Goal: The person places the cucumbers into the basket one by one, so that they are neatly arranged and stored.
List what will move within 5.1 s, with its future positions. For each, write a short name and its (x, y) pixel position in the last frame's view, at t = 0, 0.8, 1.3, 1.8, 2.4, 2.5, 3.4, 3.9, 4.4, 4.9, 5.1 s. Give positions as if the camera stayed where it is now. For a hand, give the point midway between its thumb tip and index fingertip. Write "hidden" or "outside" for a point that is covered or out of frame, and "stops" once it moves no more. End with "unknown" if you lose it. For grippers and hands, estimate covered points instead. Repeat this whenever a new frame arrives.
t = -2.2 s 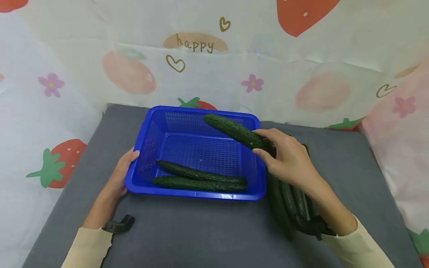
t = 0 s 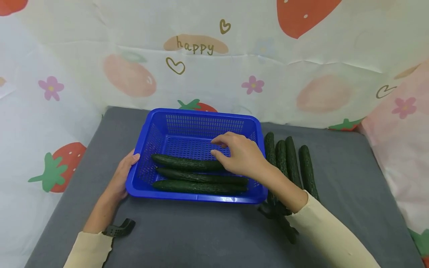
dark green cucumber: (310, 185) (310, 185) (310, 185) (310, 185) (310, 185) (310, 185) (310, 185) (310, 185) (318, 197) stops
right hand: (210, 148) (229, 151) (244, 151) (260, 153) (284, 156) (288, 156) (301, 164) (300, 167) (300, 174) stops

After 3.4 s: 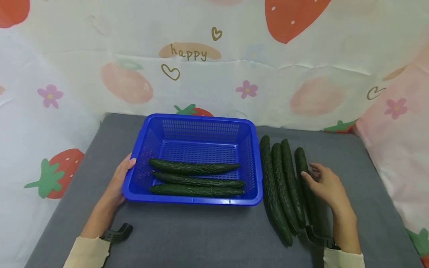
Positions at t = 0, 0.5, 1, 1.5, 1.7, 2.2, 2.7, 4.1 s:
dark green cucumber: (308, 194) (308, 194) (307, 192) (306, 193) (306, 193) (311, 192) (307, 189) (277, 156)
right hand: (297, 166) (296, 169) (296, 176) (297, 177) (298, 177) (298, 176) (297, 176) (283, 160)

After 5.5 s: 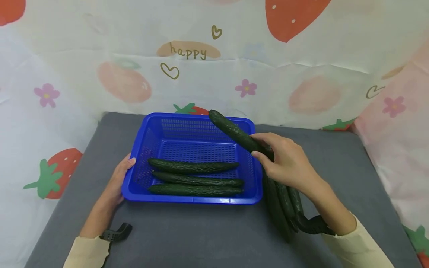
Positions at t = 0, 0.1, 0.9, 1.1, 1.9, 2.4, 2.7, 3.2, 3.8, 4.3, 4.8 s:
dark green cucumber: (250, 144) (244, 143) (216, 146) (209, 146) (192, 150) (185, 153) (194, 181) stops
right hand: (246, 146) (243, 146) (220, 148) (214, 148) (195, 152) (187, 154) (189, 151) (202, 149) (222, 147) (232, 150) (242, 151)

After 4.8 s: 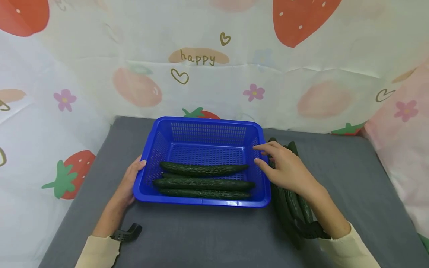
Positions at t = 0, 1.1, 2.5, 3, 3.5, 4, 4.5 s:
dark green cucumber: (303, 202) (303, 202) (303, 202) (303, 202) (300, 184) (301, 183) (304, 182)
right hand: (250, 154) (283, 160) (292, 171) (289, 173) (291, 176) (290, 176) (294, 173)

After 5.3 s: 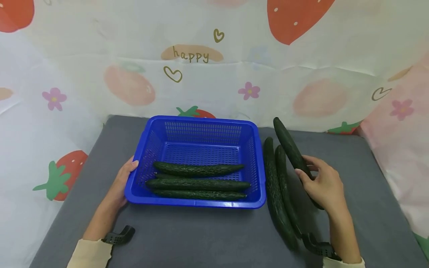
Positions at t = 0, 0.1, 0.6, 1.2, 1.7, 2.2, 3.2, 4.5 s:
dark green cucumber: (298, 162) (294, 159) (272, 150) (252, 140) (230, 135) (211, 134) (198, 143) (202, 160)
right hand: (291, 162) (288, 160) (270, 154) (253, 145) (235, 140) (218, 139) (203, 143) (219, 144)

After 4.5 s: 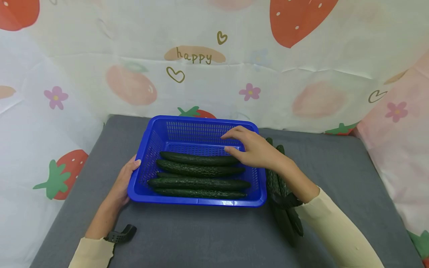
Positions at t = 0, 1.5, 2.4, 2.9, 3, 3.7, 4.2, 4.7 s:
right hand: (221, 144) (253, 149) (269, 158) (275, 160) (275, 161) (276, 168) (275, 173) (276, 176)

